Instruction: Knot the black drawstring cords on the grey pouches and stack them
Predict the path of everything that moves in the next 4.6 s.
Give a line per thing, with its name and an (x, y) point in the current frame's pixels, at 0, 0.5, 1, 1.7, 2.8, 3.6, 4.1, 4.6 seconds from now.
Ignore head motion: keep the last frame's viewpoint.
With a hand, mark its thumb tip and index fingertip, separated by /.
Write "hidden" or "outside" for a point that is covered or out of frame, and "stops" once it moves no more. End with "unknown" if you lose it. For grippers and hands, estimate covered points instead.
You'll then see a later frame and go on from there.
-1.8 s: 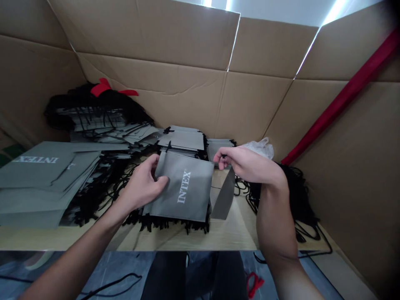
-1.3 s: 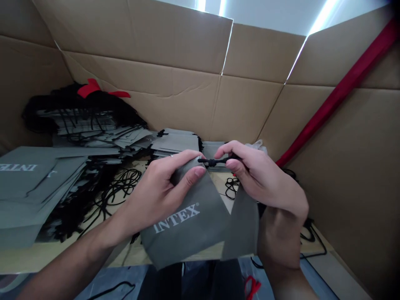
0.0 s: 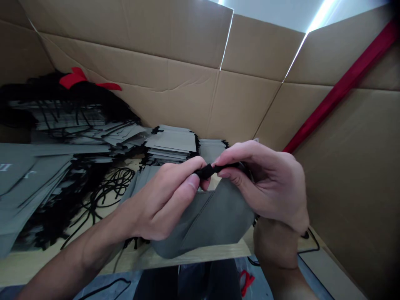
grey drawstring pouch: (224, 213) (231, 203) (220, 199) (218, 199) (213, 197) (235, 183) (226, 185) (225, 182)
grey INTEX drawstring pouch: (181, 223) (183, 217) (177, 212) (176, 215) (172, 187) (163, 192) stops
grey drawstring pouch: (212, 148) (212, 148) (212, 148) (212, 148) (212, 148) (212, 148) (212, 148) (203, 147)
left hand: (199, 175)/(204, 193) (207, 173)/(213, 171) (202, 171)/(201, 176) (201, 171)/(195, 184) (165, 159)/(158, 160) (157, 147)/(152, 152) unknown
right hand: (219, 168)/(216, 169) (232, 163)/(230, 167) (224, 166)/(218, 166) (221, 163)/(215, 164) (190, 161)/(194, 164) (212, 159)/(214, 154) (203, 166)/(205, 162) (205, 161)/(208, 155)

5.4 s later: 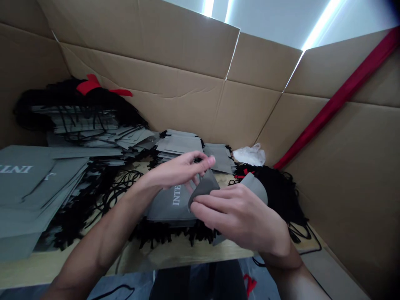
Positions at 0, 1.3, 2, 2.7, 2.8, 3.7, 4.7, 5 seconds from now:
grey drawstring pouch: (247, 198) (233, 205) (229, 202) (229, 212) (230, 211) (230, 217) (230, 220) (224, 211)
grey drawstring pouch: hidden (218, 189) (213, 189) (217, 197) (216, 198) (218, 199) (211, 214) (211, 200)
left hand: (218, 165)/(209, 161) (209, 174)/(213, 179) (218, 166)/(216, 164) (208, 181)/(218, 182) (208, 183)/(215, 187) (210, 176)/(216, 175) (209, 178)/(215, 178) (209, 181)/(214, 185)
right hand: (204, 206)/(203, 217) (224, 162)/(224, 162) (225, 169)/(225, 168) (225, 175)/(223, 175) (225, 175)/(222, 176) (224, 176)/(222, 173) (223, 179)/(223, 178) (225, 172)/(223, 178)

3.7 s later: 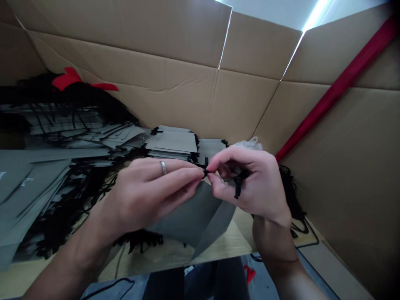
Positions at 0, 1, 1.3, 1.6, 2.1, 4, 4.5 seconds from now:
grey drawstring pouch: (216, 223) (215, 228) (208, 218) (211, 217) (211, 216) (241, 247) (240, 245)
grey drawstring pouch: (184, 217) (177, 235) (183, 213) (178, 220) (180, 215) (199, 217) (196, 221)
left hand: (196, 177)/(201, 177) (195, 180)/(198, 180) (192, 183)/(197, 189) (193, 183)/(198, 188) (195, 177)/(202, 179) unknown
right hand: (212, 177)/(209, 174) (210, 179)/(208, 179) (211, 173)/(208, 180) (206, 179)/(206, 187) (212, 172)/(209, 175) (197, 209)/(210, 190) (197, 208)/(208, 190)

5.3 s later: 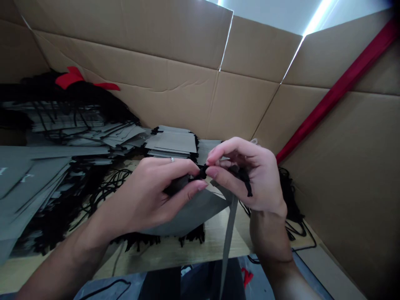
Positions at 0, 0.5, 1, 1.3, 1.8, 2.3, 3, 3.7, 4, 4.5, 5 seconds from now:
grey drawstring pouch: (229, 233) (219, 225) (221, 228) (214, 217) (214, 221) (223, 224) (226, 228) (233, 225) (228, 227) (211, 202) (226, 225)
grey drawstring pouch: (191, 210) (186, 213) (180, 217) (184, 213) (185, 212) (185, 214) (189, 206) (189, 206) (187, 207) (184, 207) (185, 214)
left hand: (204, 183)/(199, 183) (198, 178)/(196, 186) (199, 179)/(199, 184) (203, 177)/(202, 180) (194, 178)/(185, 196) (199, 175)/(197, 189) (195, 174)/(194, 184) (193, 177)/(193, 186) (192, 175)/(194, 186) (190, 175)/(192, 191) (193, 176)/(194, 194)
right hand: (199, 182)/(211, 166) (198, 180)/(207, 168) (196, 189)/(202, 169) (197, 176)/(209, 172) (206, 171)/(213, 173) (199, 185)/(204, 170) (203, 174)/(211, 169) (206, 169)/(212, 166) (201, 189)/(203, 166) (214, 164)/(207, 172) (194, 204)/(200, 174)

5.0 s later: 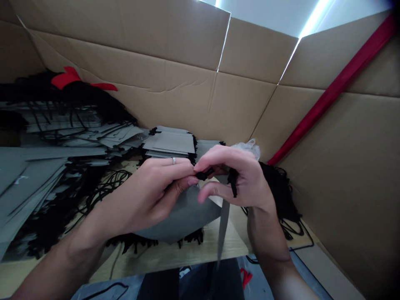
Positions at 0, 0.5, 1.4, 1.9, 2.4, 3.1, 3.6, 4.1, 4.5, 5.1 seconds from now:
grey drawstring pouch: (223, 225) (220, 223) (218, 216) (208, 205) (229, 229) (218, 229) (221, 228) (259, 235) (235, 235) (234, 246)
grey drawstring pouch: (182, 215) (182, 213) (182, 220) (176, 218) (177, 226) (187, 221) (191, 207) (202, 248) (191, 242) (195, 246)
left hand: (191, 176)/(192, 194) (197, 173)/(199, 182) (195, 178)/(194, 193) (197, 178)/(194, 195) (198, 180)/(190, 201) (192, 178)/(192, 194) (192, 178)/(191, 191) (201, 210)/(191, 236) (204, 186)/(199, 205) (201, 195)/(199, 210)
right hand: (192, 205)/(198, 175) (192, 186)/(196, 174) (203, 181)/(208, 167) (202, 169)/(204, 172) (194, 208)/(200, 175) (196, 180)/(202, 172) (192, 189)/(203, 176) (271, 149)/(257, 161) (200, 215)/(204, 183) (206, 187)/(208, 182)

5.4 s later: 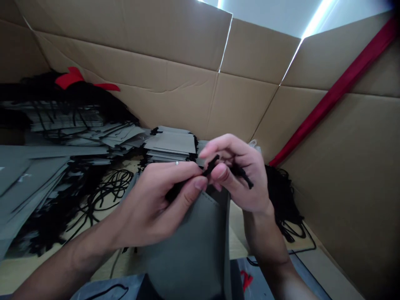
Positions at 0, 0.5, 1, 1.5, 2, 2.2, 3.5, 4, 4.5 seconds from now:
grey drawstring pouch: (227, 246) (248, 235) (231, 225) (232, 225) (230, 236) (225, 232) (215, 228) (221, 221) (220, 211)
grey drawstring pouch: (188, 246) (178, 246) (172, 246) (173, 245) (182, 242) (187, 232) (184, 228) (186, 229) (188, 219)
left hand: (204, 180)/(203, 197) (201, 166)/(203, 182) (204, 175)/(195, 195) (203, 178)/(187, 196) (205, 178)/(199, 192) (205, 174)/(203, 186) (201, 177)/(195, 194) (203, 177)/(197, 197) (203, 180)/(199, 196)
right hand: (206, 170)/(204, 164) (228, 155)/(212, 163) (217, 167)/(217, 162) (215, 172)/(216, 166) (200, 177)/(209, 170) (203, 168)/(208, 174) (202, 160)/(209, 171) (197, 184)/(200, 171) (207, 163)/(211, 172)

